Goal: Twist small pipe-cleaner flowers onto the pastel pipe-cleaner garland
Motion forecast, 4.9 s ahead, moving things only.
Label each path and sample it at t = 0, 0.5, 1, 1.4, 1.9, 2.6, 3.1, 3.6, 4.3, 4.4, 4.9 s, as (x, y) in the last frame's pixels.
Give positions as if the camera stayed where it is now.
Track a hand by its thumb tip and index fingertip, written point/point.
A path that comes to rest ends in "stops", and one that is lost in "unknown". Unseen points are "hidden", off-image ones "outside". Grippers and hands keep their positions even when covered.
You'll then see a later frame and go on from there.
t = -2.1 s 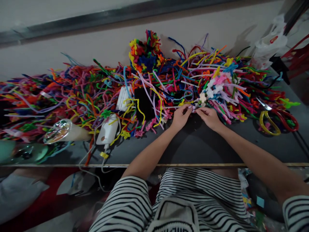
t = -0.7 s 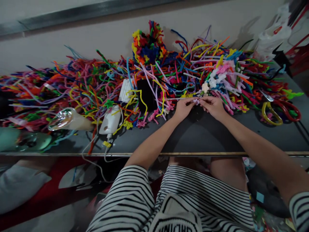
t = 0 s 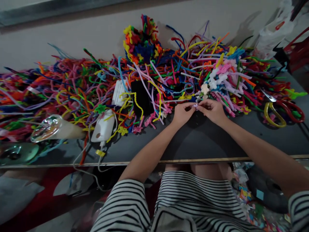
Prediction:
lilac pipe-cleaner flower: (196, 106) (197, 107) (192, 104) (196, 106) (195, 105) (198, 106) (199, 106) (201, 107) stops
left hand: (195, 107)/(198, 105) (196, 106)/(197, 105) (193, 104)/(193, 104) (195, 106)/(194, 102) (197, 105)/(195, 105) (200, 107)/(198, 102) (200, 109)/(202, 102) (197, 111)/(201, 104) (200, 109)/(199, 104) stops
right hand: (197, 108)/(198, 107) (199, 109)/(198, 107) (203, 112)/(200, 111) (202, 111)/(200, 106) (199, 109)/(196, 103) (200, 110)/(196, 110) (202, 111)/(198, 112) (204, 112)/(199, 104) (201, 109)/(196, 105) stops

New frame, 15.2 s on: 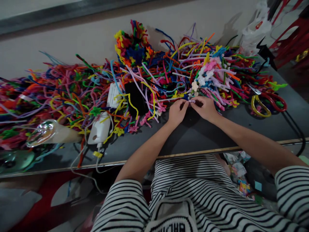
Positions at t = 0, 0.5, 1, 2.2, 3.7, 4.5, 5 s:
left hand: (188, 102)/(188, 105) (188, 104)/(190, 106) (190, 103)/(189, 104) (189, 102)/(188, 101) (185, 105)/(185, 104) (155, 88)/(180, 89) (168, 89)/(180, 84)

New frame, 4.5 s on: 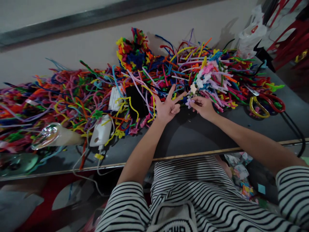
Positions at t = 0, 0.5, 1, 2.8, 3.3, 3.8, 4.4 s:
lilac pipe-cleaner flower: (189, 102) (189, 103) (188, 102) (175, 96) (176, 98) (183, 99) (180, 99)
scissors with yellow and red handles: (262, 102) (262, 102) (262, 102) (262, 102) (263, 103) (266, 85) (193, 104)
left hand: (155, 91)/(179, 91) (167, 92)/(179, 87) (184, 99)/(187, 99) (177, 96)/(181, 99) (178, 96)/(181, 100) (184, 100)/(187, 104) (181, 99)/(183, 102)
right hand: (189, 103)/(190, 102) (188, 103)/(189, 103) (189, 103)/(188, 100) (260, 111)/(267, 104) (265, 109)/(274, 102) (246, 85)/(265, 77) (190, 109)/(197, 96)

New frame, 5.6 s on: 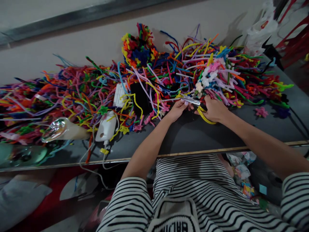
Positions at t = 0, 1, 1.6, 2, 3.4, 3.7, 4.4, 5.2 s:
lilac pipe-cleaner flower: (187, 102) (188, 100) (186, 97) (186, 97) (188, 98) (188, 97) (187, 96) (180, 94)
scissors with yellow and red handles: (202, 106) (203, 106) (203, 103) (206, 100) (256, 92) stops
left hand: (191, 100)/(190, 106) (190, 98)/(191, 104) (188, 98)/(190, 104) (188, 98)/(190, 103) (190, 99)/(190, 102) (190, 99)/(191, 102) (188, 97)/(190, 101) (181, 92)/(182, 97)
right hand: (195, 111)/(203, 100) (194, 110)/(204, 101) (196, 106)/(205, 99) (198, 103)/(209, 94) unknown

